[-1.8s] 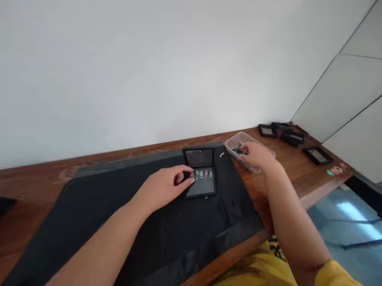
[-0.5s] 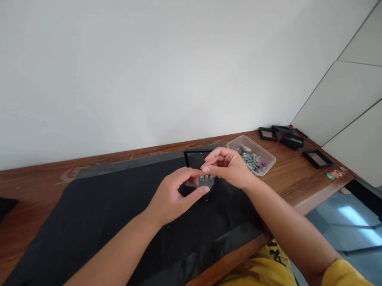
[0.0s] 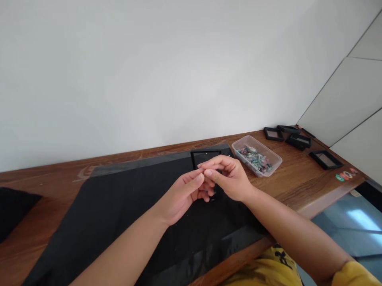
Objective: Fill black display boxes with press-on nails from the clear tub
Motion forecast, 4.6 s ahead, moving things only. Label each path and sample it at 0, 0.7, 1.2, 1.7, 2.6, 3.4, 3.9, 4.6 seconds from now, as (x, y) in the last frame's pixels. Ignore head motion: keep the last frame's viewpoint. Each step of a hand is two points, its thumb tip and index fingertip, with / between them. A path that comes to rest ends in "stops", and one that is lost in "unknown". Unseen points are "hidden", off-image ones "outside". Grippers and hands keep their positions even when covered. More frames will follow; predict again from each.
grey press-on nail: (201, 171) (200, 167) (207, 192) (204, 189) (200, 187) stops
decorated press-on nail: hidden hidden hidden hidden (237, 143) (205, 180) stops
left hand: (209, 173)/(211, 185) (199, 171)/(200, 162) (204, 197)/(206, 191) (202, 193)/(204, 187) (199, 191)/(199, 183) (196, 194)/(197, 188) (198, 192)/(196, 185) (206, 178)/(205, 180)
right hand: (201, 171)/(200, 171) (201, 176)/(200, 157) (250, 142)/(248, 137) (245, 157)/(241, 153) (237, 141)/(237, 142) (206, 177)/(207, 180) (199, 177)/(213, 179) (196, 179)/(214, 182)

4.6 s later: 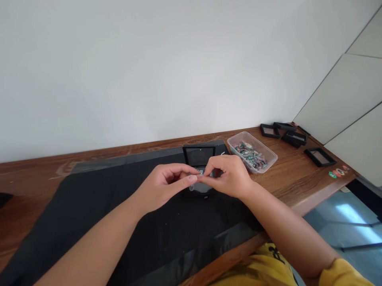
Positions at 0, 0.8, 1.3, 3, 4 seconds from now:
decorated press-on nail: (198, 176) (198, 188) (198, 188) (197, 184) (196, 184)
left hand: (198, 175)/(198, 178) (196, 183)/(200, 185) unknown
right hand: (188, 176)/(207, 179) (183, 211)/(188, 182) (190, 204)/(191, 185) (192, 198)/(196, 183) (202, 182)/(202, 173)

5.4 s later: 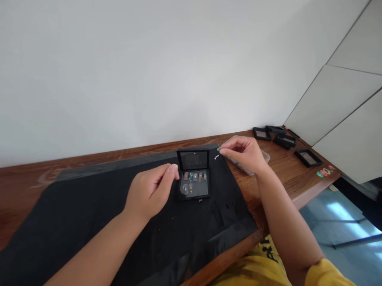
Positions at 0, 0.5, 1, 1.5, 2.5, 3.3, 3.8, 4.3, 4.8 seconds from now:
decorated press-on nail: (219, 149) (196, 172) (195, 174) (194, 172) (199, 174) (196, 186) stops
decorated press-on nail: hidden hidden hidden hidden (185, 167) (181, 167) (184, 171) (190, 173) (189, 176)
left hand: (172, 166)/(174, 182) (192, 177)/(195, 177) (193, 175)/(194, 178) (190, 174)/(193, 178) (182, 167)/(184, 177) (179, 165)/(177, 179) (183, 168)/(180, 181) (190, 174)/(192, 176) (190, 175)/(191, 178)
right hand: (217, 150)/(222, 151) (197, 169)/(195, 171) (196, 170)/(193, 175) (192, 173)/(190, 172) (197, 175)/(196, 173) (199, 185)/(196, 189) (197, 183)/(194, 181) (190, 176)/(189, 176) (189, 181)/(186, 177)

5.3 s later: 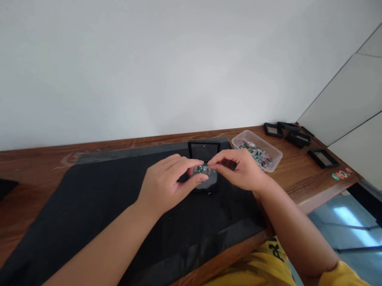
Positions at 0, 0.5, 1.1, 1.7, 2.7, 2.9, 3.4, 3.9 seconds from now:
decorated press-on nail: (208, 166) (210, 180) (209, 182) (208, 180) stops
jeweled pink press-on nail: hidden hidden hidden hidden hidden hidden (225, 156) (216, 181)
left hand: (202, 168)/(201, 168) (177, 150)/(181, 165) (178, 152)/(184, 162) (178, 151)/(184, 164) (178, 152)/(185, 163) (178, 152)/(185, 164) (199, 167)/(203, 164) (216, 187)/(217, 171)
right hand: (210, 166)/(206, 169) (216, 180)/(211, 182) (213, 184)/(209, 185) (208, 182)/(208, 184) (248, 157)/(246, 157) (248, 154)/(247, 156) (224, 152)/(226, 163) (214, 184)/(219, 187)

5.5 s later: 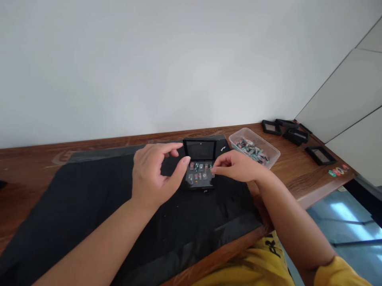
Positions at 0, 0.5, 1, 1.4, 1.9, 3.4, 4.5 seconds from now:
black hinged display box: (199, 168) (199, 168) (199, 168) (199, 168) (199, 168) (201, 173) (201, 180)
left hand: (184, 155)/(186, 146) (184, 153)/(184, 144) (180, 155)/(186, 153) (180, 154)/(183, 152) (180, 154)/(184, 153) (187, 156)/(182, 135) (172, 171)/(188, 157)
right hand: (209, 174)/(215, 177) (213, 172)/(214, 176) (212, 174)/(214, 176) (213, 173)/(213, 174) (212, 174)/(212, 173) (216, 150)/(216, 136) (212, 194)/(216, 195)

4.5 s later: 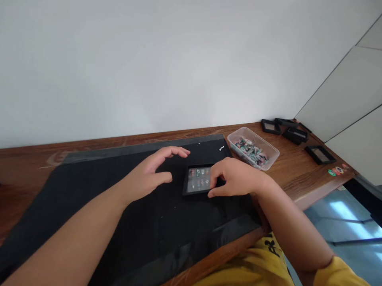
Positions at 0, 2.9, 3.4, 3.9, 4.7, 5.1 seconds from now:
black hinged display box: (270, 126) (270, 126) (270, 126) (267, 128) (262, 118) (170, 173)
right hand: (210, 194)/(214, 195) (183, 189)/(181, 166) (193, 172)/(191, 146) (259, 136)/(261, 132) (261, 131)/(259, 130) (170, 199)/(176, 192)

